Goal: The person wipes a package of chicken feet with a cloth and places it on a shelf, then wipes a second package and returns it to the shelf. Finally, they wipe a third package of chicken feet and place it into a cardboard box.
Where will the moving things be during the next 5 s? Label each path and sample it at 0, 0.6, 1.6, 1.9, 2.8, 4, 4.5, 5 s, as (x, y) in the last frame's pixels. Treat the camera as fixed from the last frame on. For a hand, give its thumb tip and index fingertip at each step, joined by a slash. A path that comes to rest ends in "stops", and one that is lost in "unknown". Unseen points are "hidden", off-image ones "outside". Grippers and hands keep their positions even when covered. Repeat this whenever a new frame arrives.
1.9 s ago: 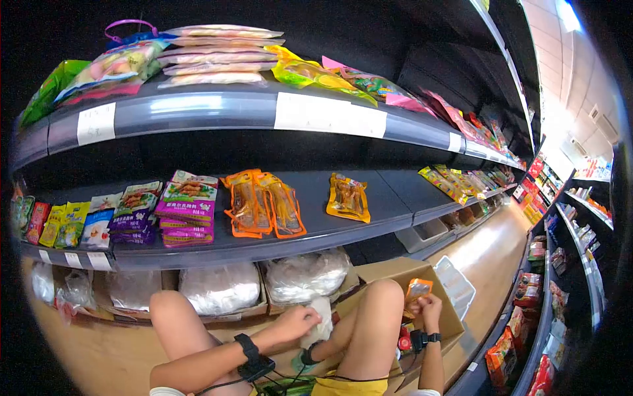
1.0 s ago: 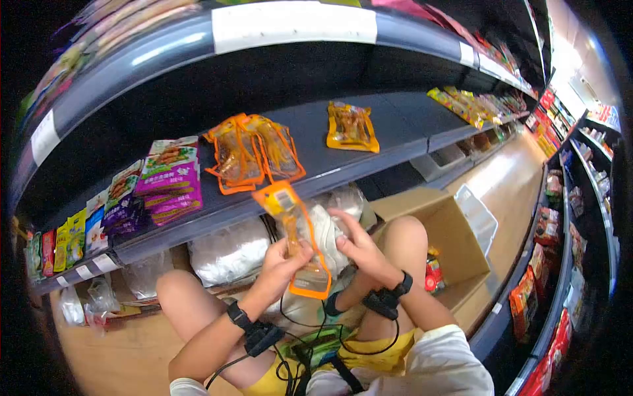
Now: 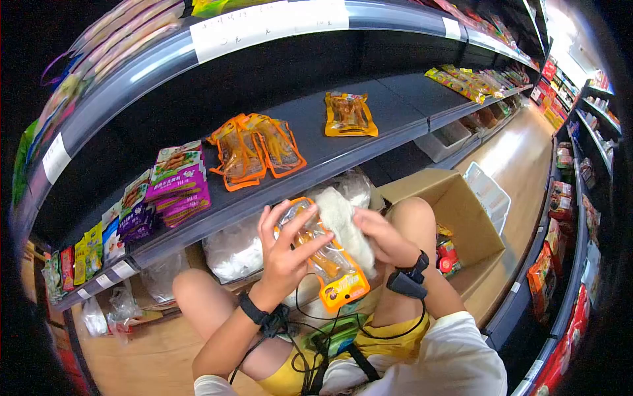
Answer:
orange-edged chicken feet package: (322, 255) (301, 205) (332, 200) (342, 208) (362, 180) (338, 232) (324, 223) (337, 216)
off-white wiping cloth: (345, 228) (337, 230) (343, 228) (356, 222) (363, 231) (363, 231) (378, 194) (333, 248)
left hand: (316, 249)/(329, 236) (296, 218)/(321, 218) (329, 239)/(329, 227) (335, 247)/(340, 247) (349, 263)/(344, 262) (340, 246)/(344, 230) (330, 238)/(321, 214) (331, 254)/(333, 233)
right hand: (350, 215)/(329, 210) (365, 204)/(355, 189) (334, 232)/(337, 208) (357, 205)/(355, 189) (365, 206)/(365, 184) (346, 226)/(345, 205) (383, 198)/(377, 186) (335, 233)/(332, 213)

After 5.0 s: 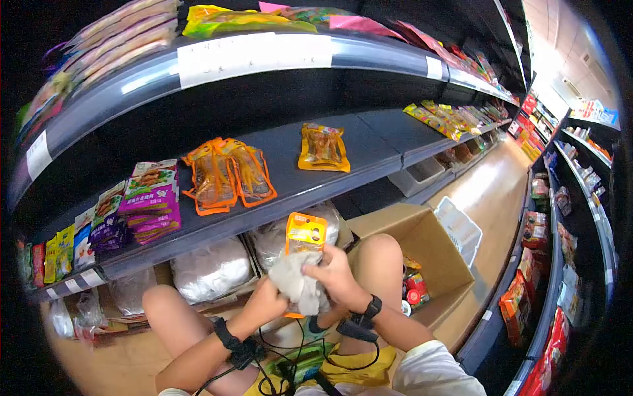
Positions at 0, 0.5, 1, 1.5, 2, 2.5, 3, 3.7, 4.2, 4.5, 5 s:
orange-edged chicken feet package: (304, 249) (300, 237) (311, 248) (283, 256) (299, 251) (314, 280) (306, 248) (293, 274) (290, 274) (288, 279) (295, 276)
off-white wiping cloth: (299, 280) (296, 266) (312, 272) (294, 272) (310, 270) (349, 236) (315, 277) (338, 252) (303, 271) (303, 260) (321, 267)
left hand: (296, 285)/(300, 266) (290, 280)/(291, 252) (298, 276)/(304, 251) (287, 266)/(271, 240) (288, 275)/(286, 257) (300, 297)/(302, 280) (299, 279)/(295, 261) (284, 264)/(296, 258) (308, 300)/(302, 267) (295, 287)/(297, 267) (295, 269)/(303, 281)
right hand: (301, 266)/(299, 246) (309, 250)/(311, 237) (311, 247)/(299, 248) (292, 270)/(283, 258) (298, 272)/(302, 254) (356, 227)/(354, 216) (304, 268)/(303, 254) (351, 231)/(335, 218) (294, 276)/(302, 235) (287, 272)/(304, 234) (319, 250)/(313, 242)

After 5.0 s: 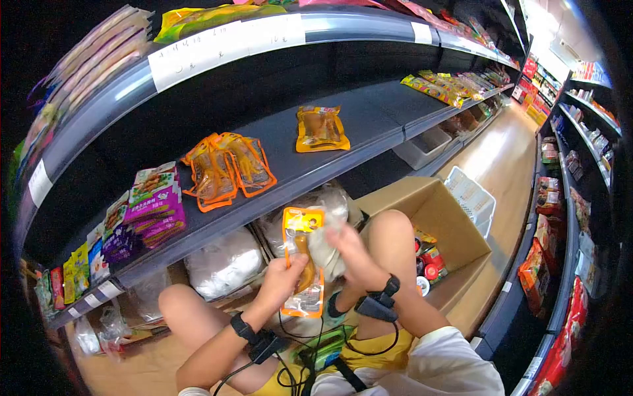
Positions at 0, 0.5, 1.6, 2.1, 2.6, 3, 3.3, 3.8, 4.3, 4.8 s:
orange-edged chicken feet package: (303, 261) (318, 256) (298, 269) (273, 258) (295, 264) (296, 246) (302, 249) (315, 270) (328, 275) (322, 279)
off-white wiping cloth: (326, 249) (330, 275) (302, 238) (277, 234) (306, 240) (305, 223) (305, 225) (308, 242) (312, 246) (315, 249)
left hand: (301, 255)/(311, 266) (311, 274)/(304, 274) (304, 267)/(303, 251) (277, 247)/(265, 233) (268, 251)/(282, 244) (296, 270)/(295, 257) (283, 253)/(271, 241) (299, 272)/(301, 247) (313, 280)/(319, 264) (317, 286)/(304, 247)
right hand: (322, 233)/(317, 225) (319, 237)/(319, 228) (305, 252)/(296, 231) (293, 263)/(284, 249) (331, 236)/(322, 226) (322, 245)/(320, 230) (328, 246)/(324, 228) (320, 259)/(319, 247) (317, 259)/(317, 242) (311, 266)/(304, 252)

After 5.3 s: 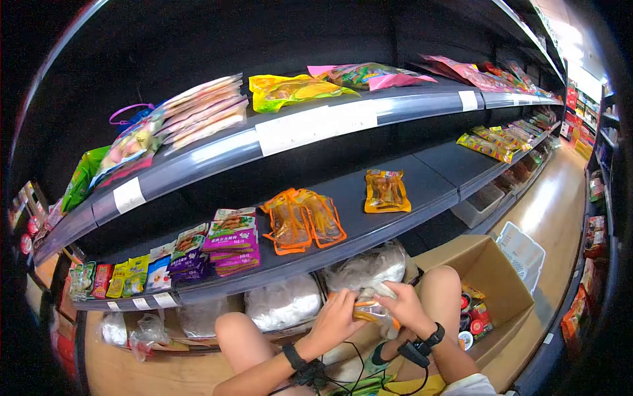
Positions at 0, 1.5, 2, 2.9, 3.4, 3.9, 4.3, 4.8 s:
orange-edged chicken feet package: (372, 313) (352, 283) (375, 308) (373, 295) (364, 303) (348, 306) (358, 303) (352, 283)
off-white wiping cloth: (377, 294) (343, 291) (367, 294) (377, 283) (377, 287) (364, 275) (388, 277) (376, 295)
left hand: (367, 319)/(359, 290) (356, 302)/(356, 290) (371, 309)/(370, 293) (363, 306)/(362, 285) (358, 307)/(358, 291) (357, 304)/(358, 289) (355, 307)/(355, 296) (359, 301)/(359, 289)
right hand: (378, 298)/(376, 291) (362, 297)/(366, 279) (376, 290)/(371, 276) (388, 281)/(390, 263) (398, 279)/(399, 267) (372, 291)/(369, 282) (410, 272)/(408, 259) (370, 295)/(372, 275)

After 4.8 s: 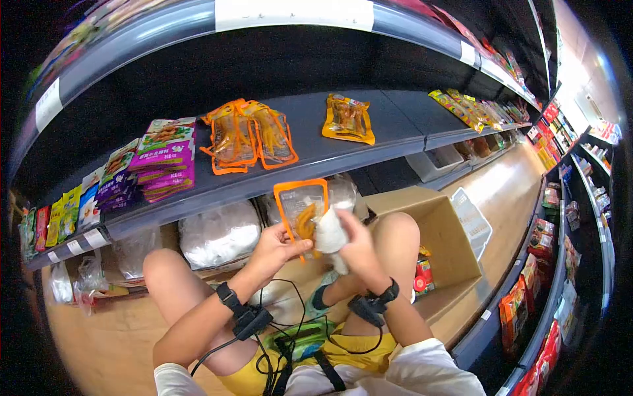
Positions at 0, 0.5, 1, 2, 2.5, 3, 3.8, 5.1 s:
orange-edged chicken feet package: (303, 218) (275, 208) (296, 252) (306, 246) (288, 217) (314, 242) (310, 236) (260, 122)
off-white wiping cloth: (330, 236) (317, 245) (332, 242) (329, 245) hidden hidden (322, 282) (305, 261)
left hand: (309, 241)/(310, 226) (288, 224)/(284, 210) (303, 261)/(300, 248) (316, 262)/(320, 248) (295, 229)/(296, 218) (318, 261)/(317, 243) (313, 248)/(315, 251) (303, 245)/(314, 252)
right hand: (323, 234)/(327, 210) (314, 253)/(310, 240) (334, 231)/(321, 218) (319, 252)/(321, 229) (323, 252)/(320, 229) (353, 229)/(352, 225) (337, 229)/(343, 210) (273, 111)/(271, 114)

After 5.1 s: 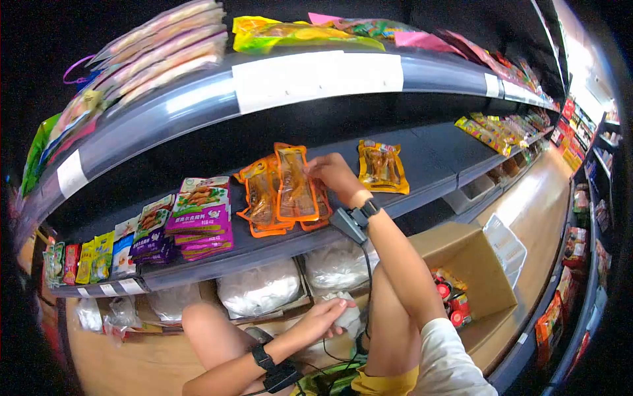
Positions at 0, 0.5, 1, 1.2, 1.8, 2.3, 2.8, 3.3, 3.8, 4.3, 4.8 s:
left hand: (344, 302)/(354, 306) (348, 307)/(355, 309) (348, 311)/(355, 311) (349, 312)/(355, 311) (348, 312)/(354, 311) (348, 313)/(353, 311) (347, 314)/(353, 311) (346, 315)/(352, 311) (340, 304)/(340, 300) (331, 307)/(332, 304) (339, 303)/(338, 300)
right hand: (307, 170)/(305, 173) (298, 170)/(299, 175) (297, 170)/(297, 173) (298, 171)/(297, 173) (296, 171)/(300, 170) (297, 171)/(306, 173) (316, 165)/(320, 165) (400, 173)/(406, 168) (387, 173)/(398, 167) (392, 165)/(408, 159) (385, 162)/(407, 158)

